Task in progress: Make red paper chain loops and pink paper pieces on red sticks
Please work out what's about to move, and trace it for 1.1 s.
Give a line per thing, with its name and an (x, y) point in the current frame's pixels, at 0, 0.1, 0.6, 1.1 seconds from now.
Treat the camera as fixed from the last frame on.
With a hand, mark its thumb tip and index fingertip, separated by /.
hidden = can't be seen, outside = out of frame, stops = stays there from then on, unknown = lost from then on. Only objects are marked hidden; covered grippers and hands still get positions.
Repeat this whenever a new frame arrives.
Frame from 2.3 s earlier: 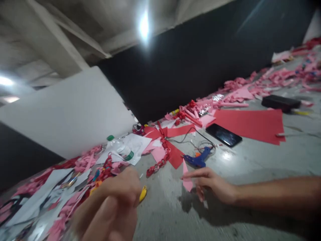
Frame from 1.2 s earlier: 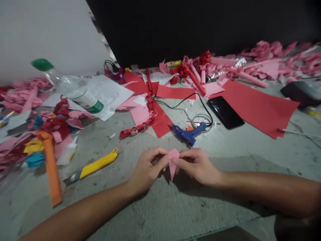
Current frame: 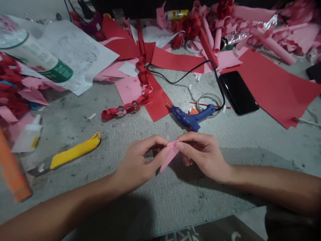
folded pink paper piece: (170, 154) (166, 146) (166, 155) (163, 161)
left hand: (169, 148)/(170, 154) (165, 143)/(169, 147) (162, 161)/(162, 151) (159, 162)/(162, 160)
right hand: (174, 148)/(173, 147) (186, 132)/(180, 135) (207, 121)/(190, 115) (202, 123)/(194, 114)

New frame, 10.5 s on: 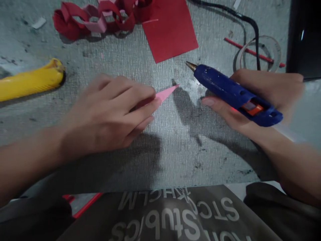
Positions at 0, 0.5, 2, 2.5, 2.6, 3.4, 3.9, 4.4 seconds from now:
folded pink paper piece: (161, 97) (162, 97) (167, 89) (156, 101) (155, 101) (155, 101) (164, 93) (162, 94)
blue hot glue gun: (233, 94) hidden (236, 88) (259, 94) (263, 97) (252, 80) (263, 74) (249, 84)
left hand: (149, 118)/(160, 105) (150, 111)/(158, 106) (152, 109)/(173, 89) (147, 103)/(153, 97) (146, 100)/(151, 96) (136, 107)/(152, 104) (147, 109)/(156, 99) (148, 111)/(155, 103)

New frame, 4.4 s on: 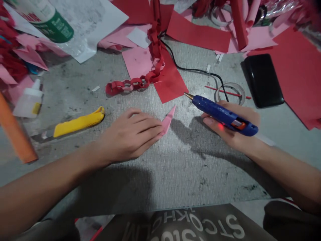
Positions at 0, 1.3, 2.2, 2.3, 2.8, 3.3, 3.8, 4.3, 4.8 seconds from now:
folded pink paper piece: (167, 122) (167, 126) (167, 130) (165, 129) (169, 128) (165, 125) stops
blue hot glue gun: (223, 115) (223, 119) (245, 109) (235, 108) (221, 108) (214, 99) (205, 98) (203, 98) (202, 98)
left hand: (158, 135)/(163, 129) (162, 140)/(165, 135) (163, 147)/(164, 137) (162, 147)/(166, 137) (172, 150)/(171, 150) (218, 149)/(208, 162) (205, 143)/(200, 163) (204, 142)/(200, 163) (207, 141)/(200, 156)
right hand: (203, 120)/(205, 120) (200, 122)/(212, 124) (210, 113)/(228, 126) (207, 113)/(219, 121) (200, 114)/(216, 117) (186, 108)/(208, 112) (181, 107)/(205, 113) (180, 107)/(202, 111) (181, 108)/(203, 114)

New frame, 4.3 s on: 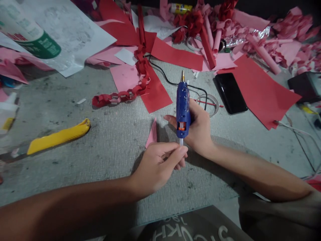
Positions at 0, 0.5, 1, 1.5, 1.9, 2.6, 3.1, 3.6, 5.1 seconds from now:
blue hot glue gun: (183, 108) (182, 109) (180, 109) (180, 108) (180, 108) (180, 106) (203, 91) hidden (171, 109)
left hand: (186, 147)/(184, 166) (188, 145)/(185, 160) (185, 144)/(185, 158) (185, 143)/(186, 157) (185, 142)/(186, 157) (184, 143)/(184, 157) (183, 143)/(178, 146) unknown
right hand: (164, 117)/(183, 120) (165, 117)/(184, 122) (163, 116)/(182, 120) (162, 117)/(180, 119) (162, 117)/(180, 119) (164, 114)/(179, 117) (176, 111)/(178, 101) (166, 167)/(158, 123) (181, 144)/(176, 154)

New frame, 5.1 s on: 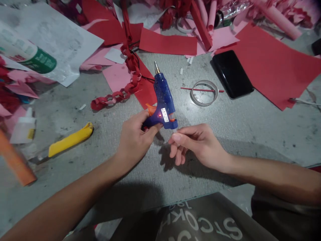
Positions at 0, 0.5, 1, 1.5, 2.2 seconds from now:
blue hot glue gun: (164, 102) (164, 102) (160, 100) (160, 100) (157, 99)
right hand: (170, 137)/(169, 147) (169, 142)/(171, 147) (167, 145)/(173, 150) (165, 154)/(178, 151) (166, 154)/(182, 149)

